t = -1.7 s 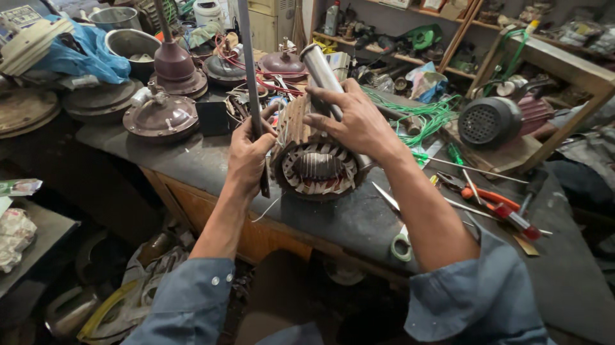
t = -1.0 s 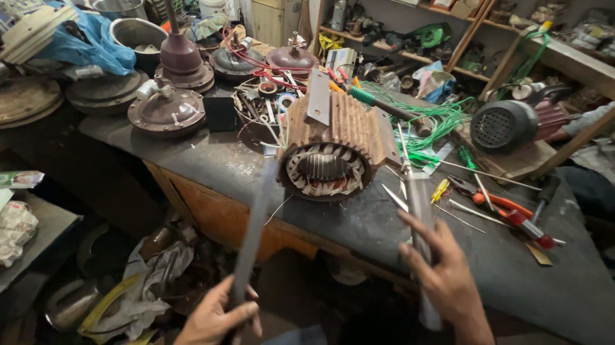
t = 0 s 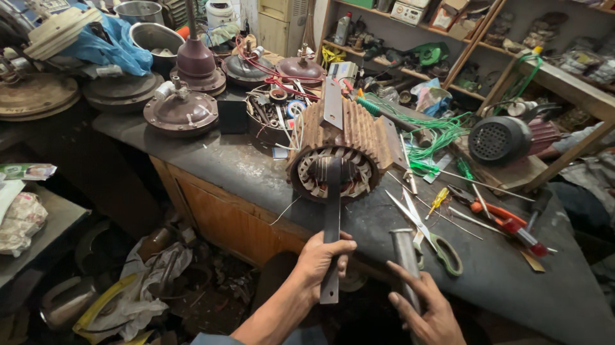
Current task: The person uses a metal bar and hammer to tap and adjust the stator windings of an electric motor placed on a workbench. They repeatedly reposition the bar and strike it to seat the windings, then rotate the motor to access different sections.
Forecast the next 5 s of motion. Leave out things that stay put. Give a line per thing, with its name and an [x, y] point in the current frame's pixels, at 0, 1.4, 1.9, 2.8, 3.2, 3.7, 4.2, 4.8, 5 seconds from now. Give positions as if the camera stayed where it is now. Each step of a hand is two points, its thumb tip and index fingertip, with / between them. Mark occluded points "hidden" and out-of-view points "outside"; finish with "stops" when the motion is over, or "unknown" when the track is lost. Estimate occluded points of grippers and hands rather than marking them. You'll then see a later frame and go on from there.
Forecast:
flat dark metal bar: [332, 228] [339, 220] [343, 226] [340, 235] [342, 235] [337, 237] [342, 229] [341, 249] [338, 256]
shiny steel cylinder hammer: [411, 283] [390, 244] [380, 219] [381, 216] [369, 224] [372, 238] [368, 215] [374, 227] [369, 233]
left hand: [351, 243]/[347, 238] [355, 225]/[354, 223] [356, 220]/[354, 228] [357, 243]/[356, 238] [357, 254]/[356, 246] [352, 254]/[355, 248] [356, 229]/[353, 226] [354, 261]/[355, 254] [353, 277]/[354, 269]
right hand: [389, 295]/[389, 260] [378, 238]/[388, 199] [368, 224]/[366, 181] [366, 225]/[367, 184] [366, 230]/[367, 187] [364, 244]/[366, 202] [363, 220]/[360, 179] [362, 232]/[361, 189] [361, 239]/[362, 196]

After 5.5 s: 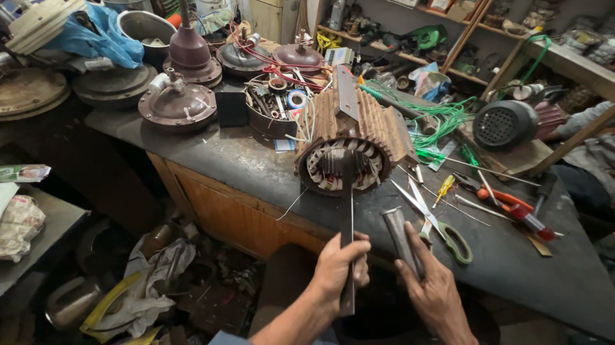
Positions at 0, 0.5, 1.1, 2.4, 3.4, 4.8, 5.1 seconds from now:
flat dark metal bar: [347, 230] [344, 211] [347, 213] [342, 232] [341, 224] [341, 229] [340, 245]
shiny steel cylinder hammer: [409, 263] [408, 256] [380, 215] [389, 227] [387, 234] [392, 211] [384, 216]
left hand: [365, 244]/[365, 240] [360, 214]/[358, 212] [363, 215]/[360, 212] [358, 244]/[357, 237] [356, 230]/[356, 224] [357, 243]/[356, 237] [356, 259]/[355, 251]
right hand: [398, 263]/[409, 221] [395, 257]/[406, 215] [374, 216]/[376, 173] [377, 230]/[383, 188] [376, 234]/[384, 191] [376, 220]/[387, 178] [370, 226]/[380, 184]

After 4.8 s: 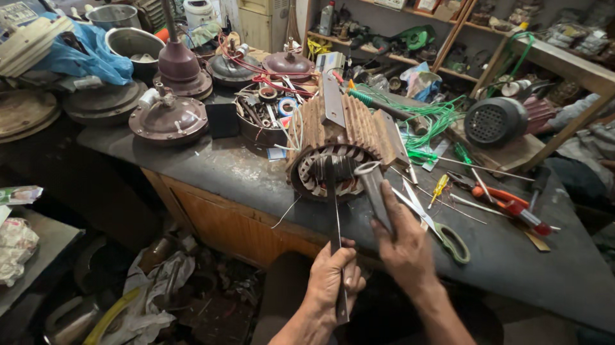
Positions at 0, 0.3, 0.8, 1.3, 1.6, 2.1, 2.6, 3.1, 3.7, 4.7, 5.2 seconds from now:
flat dark metal bar: [335, 236] [335, 252] [335, 236] [332, 219] [332, 218] [331, 216] [331, 221] [331, 234] [331, 245] [330, 261] [330, 245]
shiny steel cylinder hammer: [384, 216] [376, 221] [388, 255] [386, 252] [386, 253] [386, 237] [375, 207] [364, 230] [358, 234] [365, 237] [377, 218]
left hand: [352, 249]/[351, 243] [352, 266]/[351, 257] [352, 244]/[352, 239] [346, 215]/[342, 224] [348, 217]/[348, 217] [347, 217]/[346, 214] [346, 223]/[345, 220] [347, 238]/[347, 234] [347, 259]/[347, 254] [344, 269]/[344, 262] [347, 257]/[347, 251]
right hand: [369, 225]/[377, 183] [364, 231]/[371, 189] [377, 254]/[386, 215] [375, 250]/[384, 212] [374, 250]/[384, 212] [374, 237]/[384, 197] [360, 219]/[370, 177] [355, 227]/[359, 185] [353, 238]/[359, 195] [351, 238]/[353, 192] [361, 229]/[369, 185]

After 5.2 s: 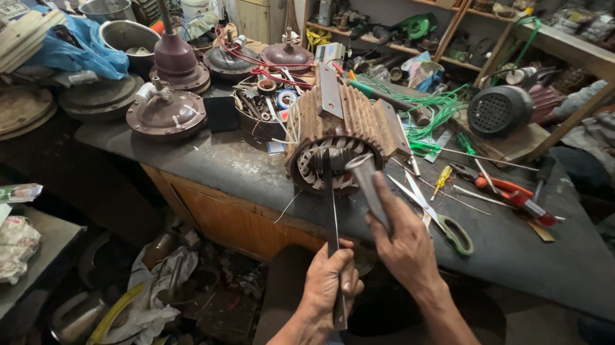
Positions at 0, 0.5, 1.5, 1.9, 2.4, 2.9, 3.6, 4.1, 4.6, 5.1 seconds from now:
flat dark metal bar: [332, 238] [332, 247] [335, 240] [336, 241] [337, 244] [337, 244] [336, 246] [337, 247] [336, 252] [331, 213]
shiny steel cylinder hammer: [380, 211] [380, 213] [378, 215] [378, 216] [377, 217] [377, 219] [379, 220] [362, 221] [374, 228] [388, 243]
left hand: [350, 250]/[350, 244] [348, 260]/[349, 253] [353, 255]/[353, 249] [354, 257]/[354, 251] [356, 261]/[356, 256] [357, 261]/[355, 256] [355, 264]/[355, 258] [354, 264]/[355, 257] [354, 265]/[354, 258] [348, 213]/[347, 212]
right hand: [364, 221]/[371, 177] [368, 220]/[377, 172] [367, 219]/[375, 174] [367, 221]/[373, 175] [365, 222]/[370, 176] [366, 223]/[371, 179] [366, 223]/[370, 178] [354, 220]/[358, 176] [363, 231]/[369, 188] [376, 240]/[385, 201]

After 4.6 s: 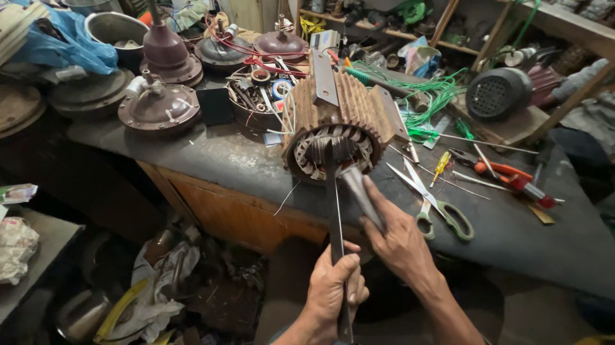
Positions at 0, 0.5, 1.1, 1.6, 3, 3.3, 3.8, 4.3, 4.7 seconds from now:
flat dark metal bar: [337, 243] [331, 204] [332, 204] [332, 199] [327, 225] [328, 225] [328, 231] [337, 244] [330, 212]
shiny steel cylinder hammer: [375, 218] [389, 233] [384, 225] [379, 206] [366, 205] [372, 207] [361, 209] [376, 232] [386, 243]
left hand: [356, 256]/[355, 250] [349, 204]/[347, 203] [349, 202]/[348, 201] [346, 205]/[347, 201] [347, 238]/[345, 233] [344, 235]/[345, 229] [344, 237]/[345, 231] [353, 265]/[352, 259] [345, 213]/[343, 220]
right hand: [364, 222]/[369, 178] [377, 231]/[386, 191] [377, 224]/[383, 185] [367, 207]/[373, 167] [357, 212]/[367, 171] [362, 209]/[373, 168] [348, 211]/[354, 168] [364, 233]/[373, 193] [376, 242]/[387, 203]

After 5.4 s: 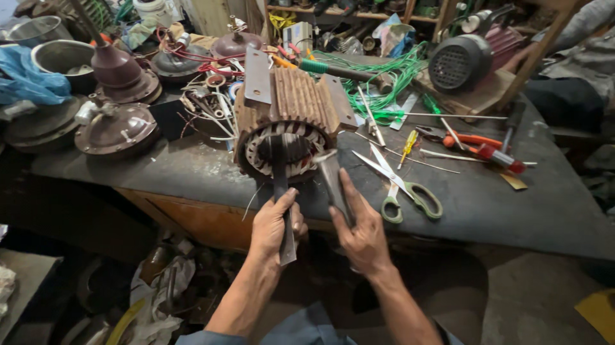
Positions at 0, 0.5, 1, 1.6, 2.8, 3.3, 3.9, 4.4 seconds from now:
shiny steel cylinder hammer: [342, 209] [325, 207] [327, 203] [311, 206] [332, 226] [332, 223] [330, 204] [319, 202]
left hand: [292, 190]/[292, 200] [291, 187]/[292, 193] [296, 192]/[296, 187] [299, 209]/[299, 206] [300, 214]/[300, 210] [295, 192]/[293, 191] [295, 189]/[293, 189] [295, 195]/[292, 192]
right hand: [329, 208]/[340, 169] [316, 205]/[322, 168] [315, 204]/[324, 166] [304, 200]/[312, 159] [323, 219]/[334, 181] [324, 217]/[332, 178] [317, 201]/[327, 167] [310, 200]/[320, 163]

